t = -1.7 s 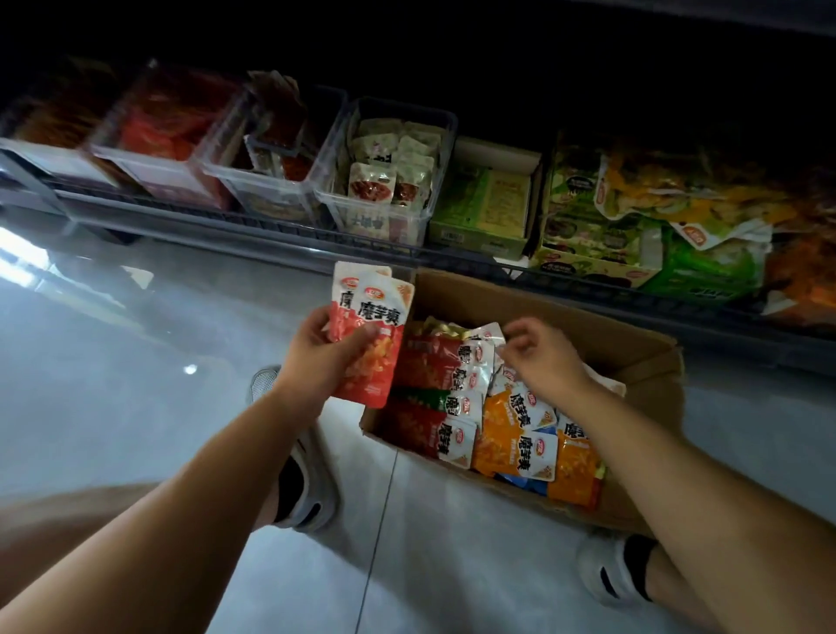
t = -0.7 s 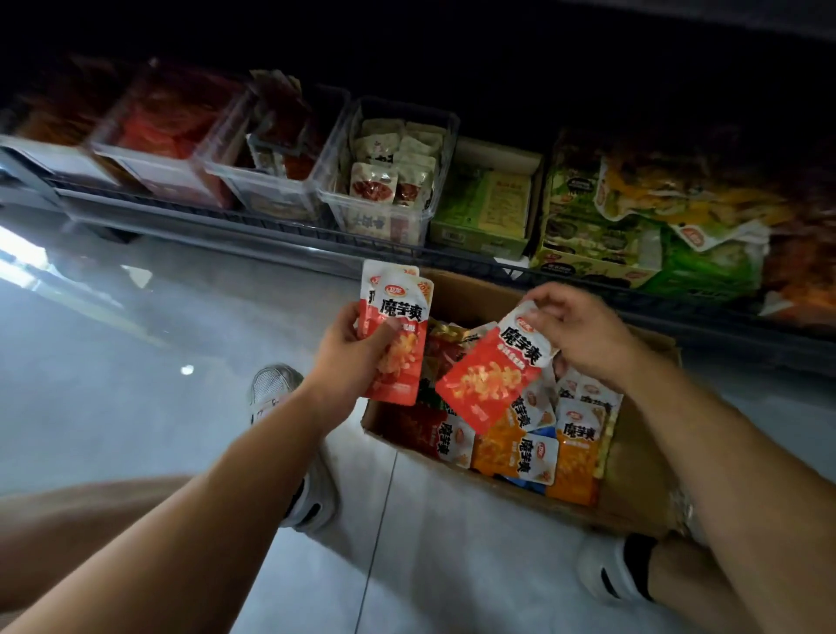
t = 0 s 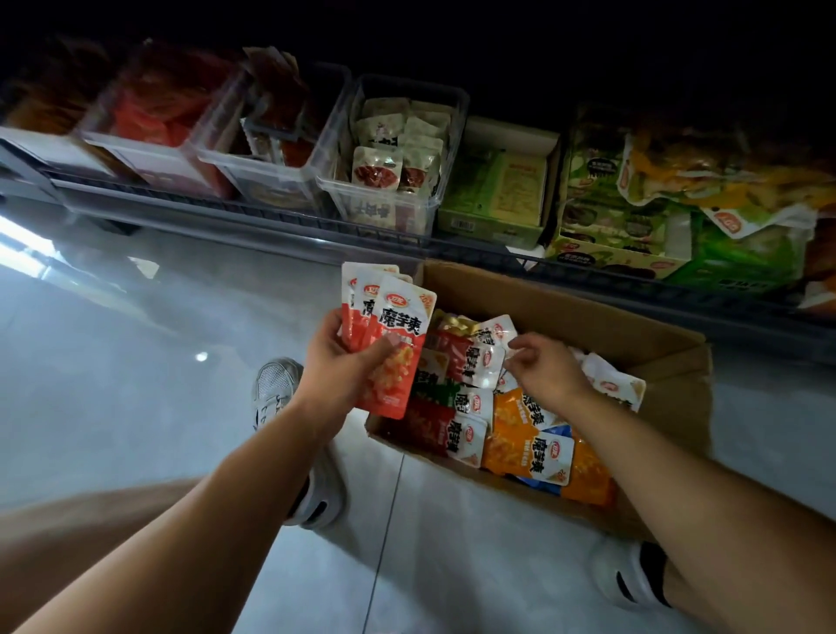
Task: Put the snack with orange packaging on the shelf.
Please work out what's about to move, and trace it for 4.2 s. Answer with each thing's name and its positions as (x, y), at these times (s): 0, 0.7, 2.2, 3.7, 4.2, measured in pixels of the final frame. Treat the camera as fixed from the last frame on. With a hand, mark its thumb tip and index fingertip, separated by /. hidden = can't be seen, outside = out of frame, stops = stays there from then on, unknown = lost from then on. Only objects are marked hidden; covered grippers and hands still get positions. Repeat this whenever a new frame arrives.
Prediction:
bunch of red snack packets: (366, 320) (366, 318) (620, 105) outside outside
red snack packet: (464, 358) (470, 342) hidden hidden hidden
left hand: (397, 339)/(374, 314) (396, 337)/(373, 312) (606, 101)/(575, 34) outside outside
right hand: (507, 358)/(506, 348) (505, 345)/(512, 351) (671, 85)/(641, 40) outside unknown

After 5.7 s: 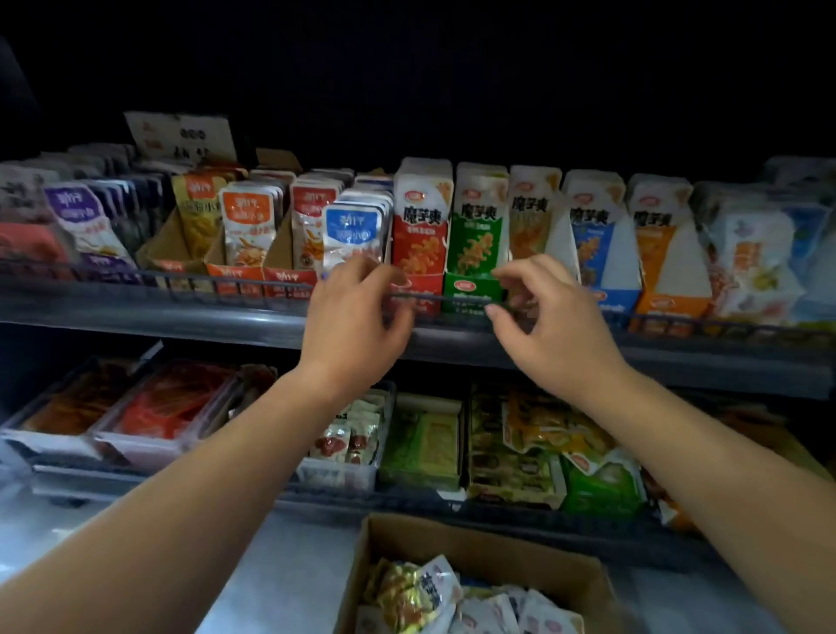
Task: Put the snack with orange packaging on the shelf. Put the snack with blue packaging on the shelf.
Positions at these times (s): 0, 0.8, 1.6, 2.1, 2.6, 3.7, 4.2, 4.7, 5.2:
orange snack packet: hidden outside outside outside (405, 633) (392, 632) outside (343, 597) (340, 604)
orange snack packet: hidden outside outside outside outside outside outside (372, 606) (371, 611)
left hand: (409, 297)/(401, 284) (375, 622)/(367, 601) (400, 633)/(399, 595) outside/(423, 614) (413, 630)/(405, 609) (412, 632)/(401, 611) (435, 633)/(428, 613) (375, 611)/(364, 584) (373, 614)/(359, 585)
right hand: (490, 303)/(492, 271) outside outside outside outside outside (487, 590)/(486, 583) outside/(483, 632) (475, 633)/(485, 631)

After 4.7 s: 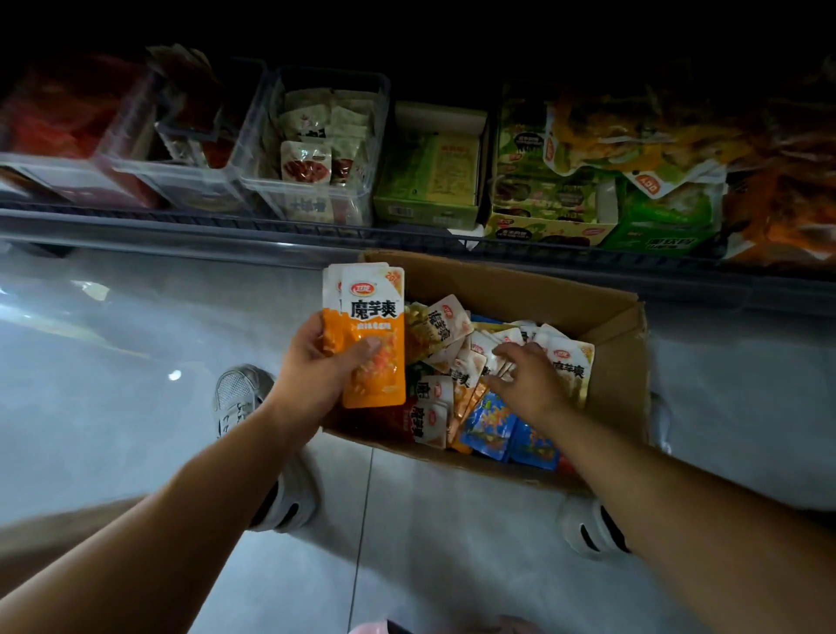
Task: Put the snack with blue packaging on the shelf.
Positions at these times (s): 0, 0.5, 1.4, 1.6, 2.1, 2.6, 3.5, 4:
orange snack packet: (336, 327) (335, 333) (335, 334) (342, 334) (340, 332) (340, 332) (355, 335) (347, 336)
orange snack packet: (468, 390) (471, 381) (392, 350) (398, 350) (397, 351) (398, 351) (410, 350) hidden
orange snack packet: hidden hidden (470, 382) (470, 382) (468, 386) (466, 378) (476, 345) (404, 352)
left hand: (375, 340)/(361, 317) (372, 343)/(356, 317) (377, 350)/(363, 326) (380, 351)/(366, 327) (381, 349)/(365, 325) (381, 349)/(366, 324) (398, 348)/(382, 322) (398, 364)/(379, 329)
right hand: (484, 382)/(491, 358) (483, 358)/(493, 357) (482, 335)/(485, 330) (475, 369)/(494, 345) (474, 374)/(493, 353) (467, 374)/(485, 346) (488, 308)/(487, 289) (483, 314)/(483, 310)

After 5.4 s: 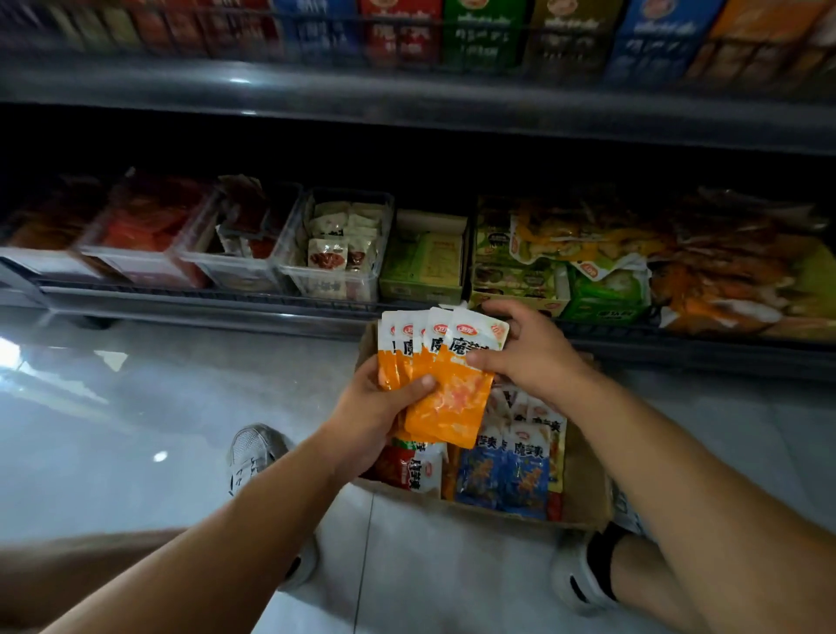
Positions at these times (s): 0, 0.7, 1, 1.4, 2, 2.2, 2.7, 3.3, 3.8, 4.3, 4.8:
orange snack packet: (391, 363) (529, 234) (678, 47) outside outside outside outside outside outside outside outside
orange snack packet: (456, 379) (553, 232) hidden hidden hidden hidden hidden hidden hidden hidden hidden
left hand: (433, 386)/(416, 357) (510, 230)/(510, 190) (648, 49)/outside outside outside outside outside outside outside outside outside
right hand: (462, 359)/(478, 312) (554, 215)/(538, 177) (678, 47)/(672, 1) outside outside outside outside outside outside outside outside

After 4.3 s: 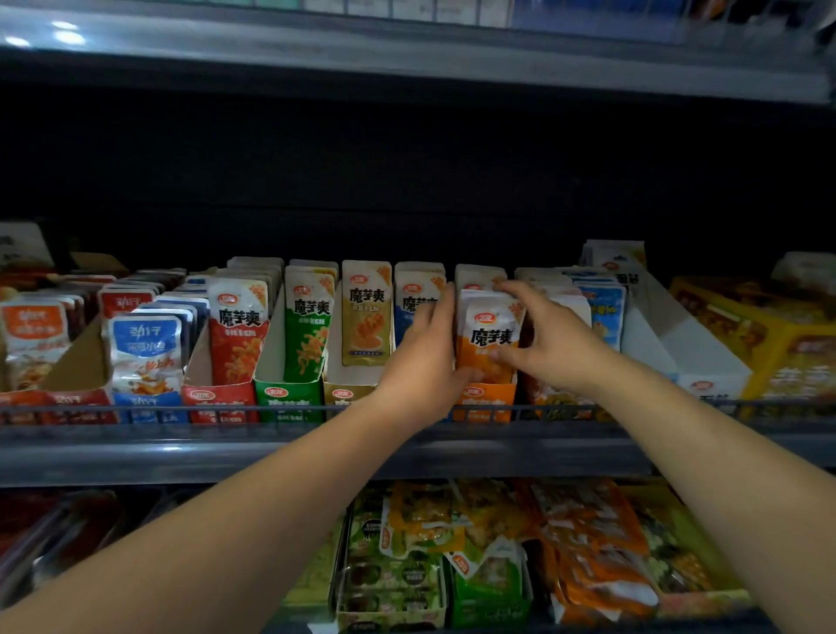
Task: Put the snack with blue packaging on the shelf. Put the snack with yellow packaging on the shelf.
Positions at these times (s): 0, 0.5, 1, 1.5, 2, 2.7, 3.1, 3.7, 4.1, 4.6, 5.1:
left hand: (479, 368)/(450, 281) (473, 368)/(447, 322) (471, 366)/(450, 327) (473, 365)/(456, 325) (465, 348)/(451, 308) outside outside outside outside outside outside
right hand: (487, 350)/(498, 276) (480, 340)/(488, 278) (474, 325)/(491, 249) (486, 292)/(482, 255) (492, 324)/(488, 300) outside outside outside outside outside outside

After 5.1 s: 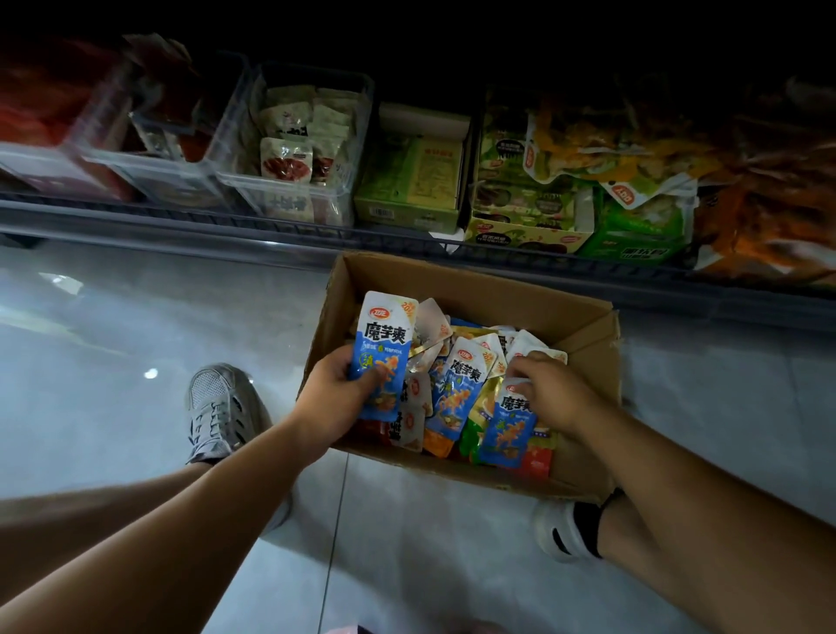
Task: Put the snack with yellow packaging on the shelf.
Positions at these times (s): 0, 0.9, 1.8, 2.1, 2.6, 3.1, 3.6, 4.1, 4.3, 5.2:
blue snack packet: (383, 356) (344, 342) (352, 335) (299, 317) (300, 316) (320, 322) (276, 300) (275, 300) (281, 297) (286, 299)
blue snack packet: (511, 421) (371, 352) (367, 340) (310, 322) (318, 310) (336, 317) (292, 303) (294, 293) (304, 291) (305, 295)
blue snack packet: (458, 387) (457, 386) (398, 355) (342, 348) (344, 346) (366, 343) hidden hidden hidden hidden
blue snack packet: hidden hidden (454, 368) (454, 368) (458, 369) (426, 338) (343, 331) (338, 329) (346, 326) (349, 329)
left hand: (385, 364)/(385, 356) (372, 364)/(368, 352) (378, 358)/(383, 344) (339, 355)/(332, 332) (334, 352)/(327, 332) (360, 352)/(356, 333) (331, 348)/(321, 320) (323, 344)/(316, 318) (330, 341)/(323, 316) (332, 341)/(323, 322)
right hand: (517, 383)/(506, 381) (468, 379)/(476, 343) (421, 305)/(420, 298) (457, 314)/(456, 302) (478, 358)/(484, 347) (445, 289)/(443, 271) (472, 308)/(468, 297) (454, 372)/(463, 327) (455, 377)/(456, 349) (472, 313)/(465, 313)

